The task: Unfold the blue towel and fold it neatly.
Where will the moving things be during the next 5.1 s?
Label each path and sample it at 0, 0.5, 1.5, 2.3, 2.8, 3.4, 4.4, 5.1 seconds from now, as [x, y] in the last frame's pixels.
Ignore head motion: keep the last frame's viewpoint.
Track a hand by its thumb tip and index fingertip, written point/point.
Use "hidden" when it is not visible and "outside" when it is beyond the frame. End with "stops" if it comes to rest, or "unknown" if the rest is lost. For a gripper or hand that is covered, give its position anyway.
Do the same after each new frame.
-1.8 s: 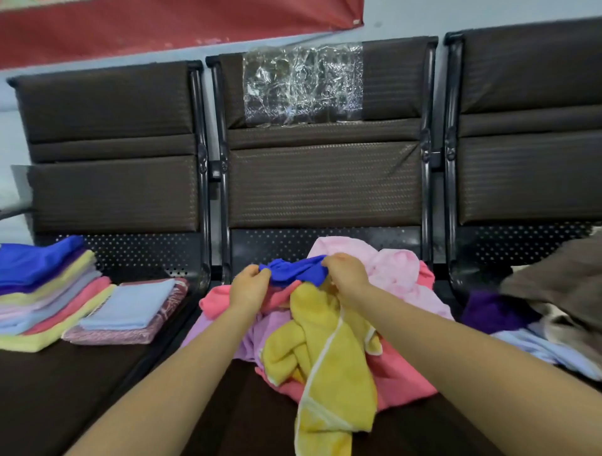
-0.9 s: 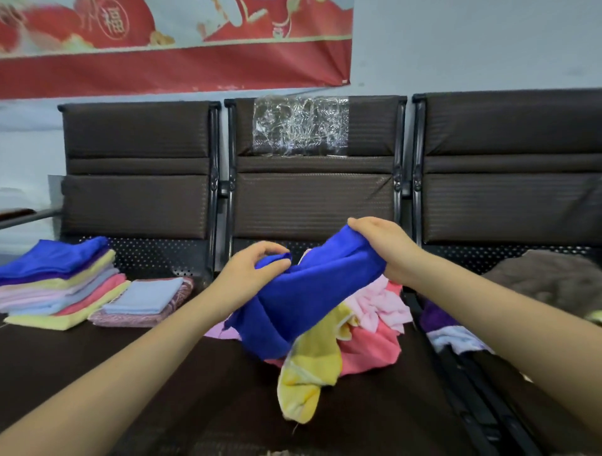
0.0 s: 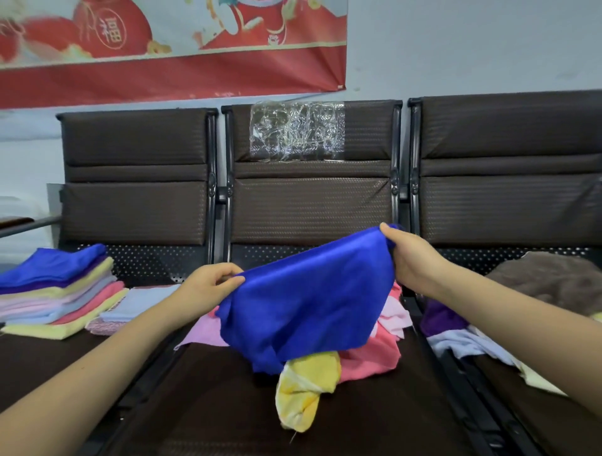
blue towel: [309, 299] [318, 260] [312, 374] [312, 374] [311, 342] [315, 340] [317, 372] [315, 369]
left hand: [240, 277]/[245, 284] [195, 178]/[212, 173] [247, 275]/[250, 272] [317, 441]/[307, 434] [297, 352]/[294, 359] [239, 341]/[250, 343] [251, 325]/[239, 341] [245, 336]/[241, 335]
right hand: [377, 226]/[360, 238] [393, 162]/[388, 174] [356, 268]/[361, 277] outside/[360, 445] [339, 364]/[349, 365] [383, 333]/[370, 340] [377, 324]/[381, 333] [374, 328]/[385, 326]

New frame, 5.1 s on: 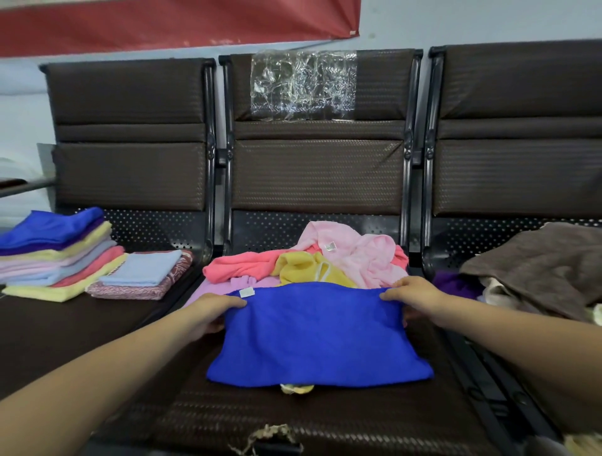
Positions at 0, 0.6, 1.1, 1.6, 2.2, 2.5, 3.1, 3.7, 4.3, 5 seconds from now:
blue towel: [318, 337] [322, 334] [329, 332] [290, 343] [292, 335] [286, 336] [270, 343] [218, 284] [147, 281] [107, 265]
left hand: [246, 303]/[242, 301] [249, 305]/[255, 308] [242, 312]/[248, 317] [221, 306]/[234, 320] [279, 310]/[263, 326] [267, 302]/[264, 318] [248, 327]/[243, 336] [213, 260]/[238, 272] [158, 277]/[163, 277] [171, 260]/[165, 268]
right hand: [380, 298]/[391, 296] [392, 296]/[395, 305] [401, 291]/[398, 297] [311, 273]/[313, 283] [331, 279]/[328, 284] [318, 295]/[334, 308] [292, 315]/[307, 323] [247, 236]/[241, 240] [212, 258]/[207, 260] [220, 239]/[216, 241]

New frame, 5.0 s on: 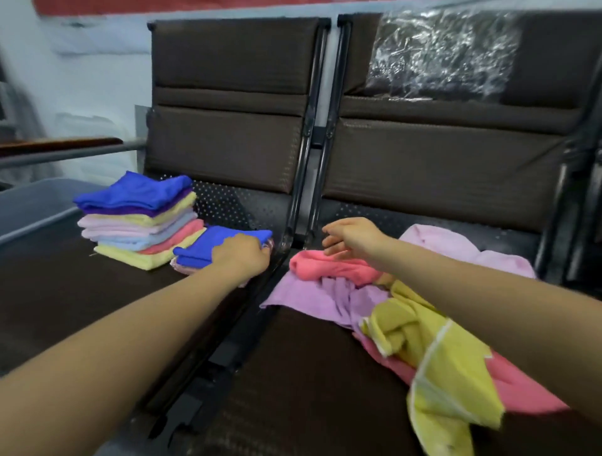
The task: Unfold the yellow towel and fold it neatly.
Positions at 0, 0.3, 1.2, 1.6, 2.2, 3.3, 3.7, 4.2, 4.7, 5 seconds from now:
blue towel: [214, 244] [248, 253] stops
yellow patterned towel: [437, 357] [437, 357] [435, 350] [446, 282] [479, 361] [584, 293] [547, 438] [469, 424] [459, 400] [454, 337]
left hand: [266, 246]/[256, 253] [400, 279]/[392, 290] [410, 290]/[393, 300] [351, 216]/[360, 228] [463, 359]/[427, 346] [392, 138]/[403, 149] [400, 337]/[402, 331] [365, 293]/[353, 312] [391, 289]/[373, 281] [345, 190]/[358, 209]
right hand: [327, 232]/[322, 233] [448, 249]/[448, 251] [435, 279]/[437, 294] [535, 202]/[507, 216] [539, 354]/[503, 336] outside outside [502, 311]/[506, 325] [436, 270]/[432, 280] [541, 163]/[499, 165]

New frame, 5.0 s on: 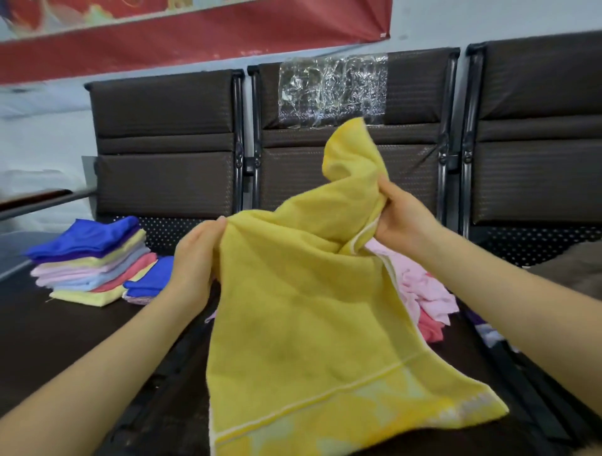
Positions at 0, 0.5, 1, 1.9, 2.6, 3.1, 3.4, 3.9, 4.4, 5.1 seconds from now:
yellow patterned towel: [310, 315] [356, 370] [379, 365] [347, 315] [340, 363] [347, 347] [344, 341] [335, 334] [333, 333] [331, 325]
left hand: [226, 219]/[236, 232] [320, 325]/[310, 348] [363, 297]/[371, 300] [265, 227]/[267, 231] [334, 296]/[336, 306] [343, 386]/[336, 394] [316, 338]/[322, 330] [345, 396]/[331, 380] [300, 304]/[282, 317] [275, 298]/[274, 295]
right hand: [373, 178]/[353, 182] [444, 304]/[442, 315] [437, 315]/[436, 324] [429, 217]/[423, 222] [373, 293]/[383, 315] [412, 376]/[434, 395] [402, 348]/[408, 342] [382, 381]/[366, 359] [390, 292]/[417, 298] [391, 295]/[398, 293]

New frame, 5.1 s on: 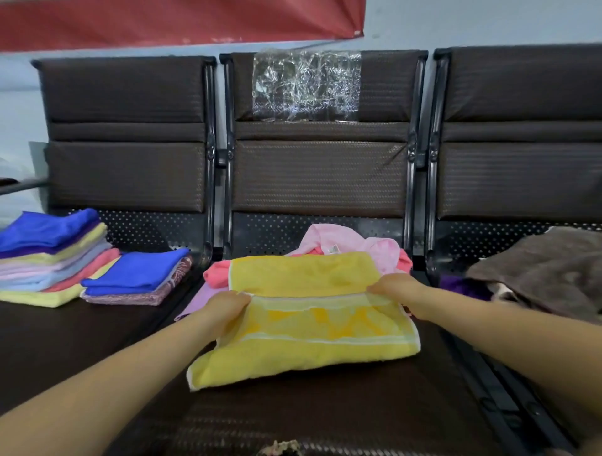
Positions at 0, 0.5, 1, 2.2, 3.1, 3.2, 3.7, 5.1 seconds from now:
yellow patterned towel: [306, 318] [315, 339] [307, 304] [306, 316] [322, 229] [330, 276] [324, 338] [323, 336]
left hand: [249, 293]/[248, 289] [259, 327]/[260, 341] [250, 253]/[245, 274] [255, 270]/[238, 283] [163, 65]/[187, 81] [202, 139]/[213, 156] [262, 244]/[254, 257] [307, 387]/[297, 373]
right hand: [364, 287]/[370, 284] [400, 320]/[394, 320] [393, 242]/[395, 249] [381, 264]/[396, 277] [444, 68]/[430, 79] [422, 130]/[416, 140] [390, 252]/[388, 250] [361, 396]/[353, 371]

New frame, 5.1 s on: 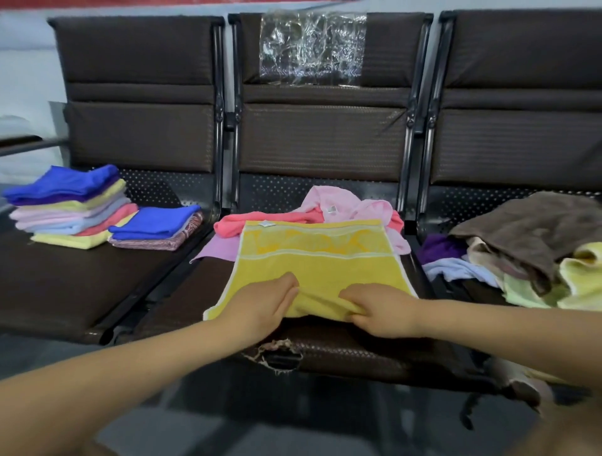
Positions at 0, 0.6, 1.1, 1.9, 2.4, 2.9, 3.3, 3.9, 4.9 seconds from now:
yellow patterned towel: [315, 268] [319, 265] [324, 290] [320, 282] [320, 277] [289, 271] [291, 277] [274, 277] [254, 260]
left hand: [298, 293]/[291, 292] [237, 270]/[237, 275] [250, 247]/[251, 258] [251, 246]/[245, 246] [251, 266]/[240, 271] [255, 241]/[261, 249] [287, 249]/[281, 260] [239, 255]/[238, 259] [230, 251]/[237, 253]
right hand: [343, 313]/[338, 298] [405, 271]/[396, 283] [399, 249]/[394, 261] [376, 248]/[383, 251] [392, 261]/[390, 266] [307, 228]/[307, 229] [331, 260]/[340, 261] [292, 254]/[305, 253] [267, 242]/[265, 243]

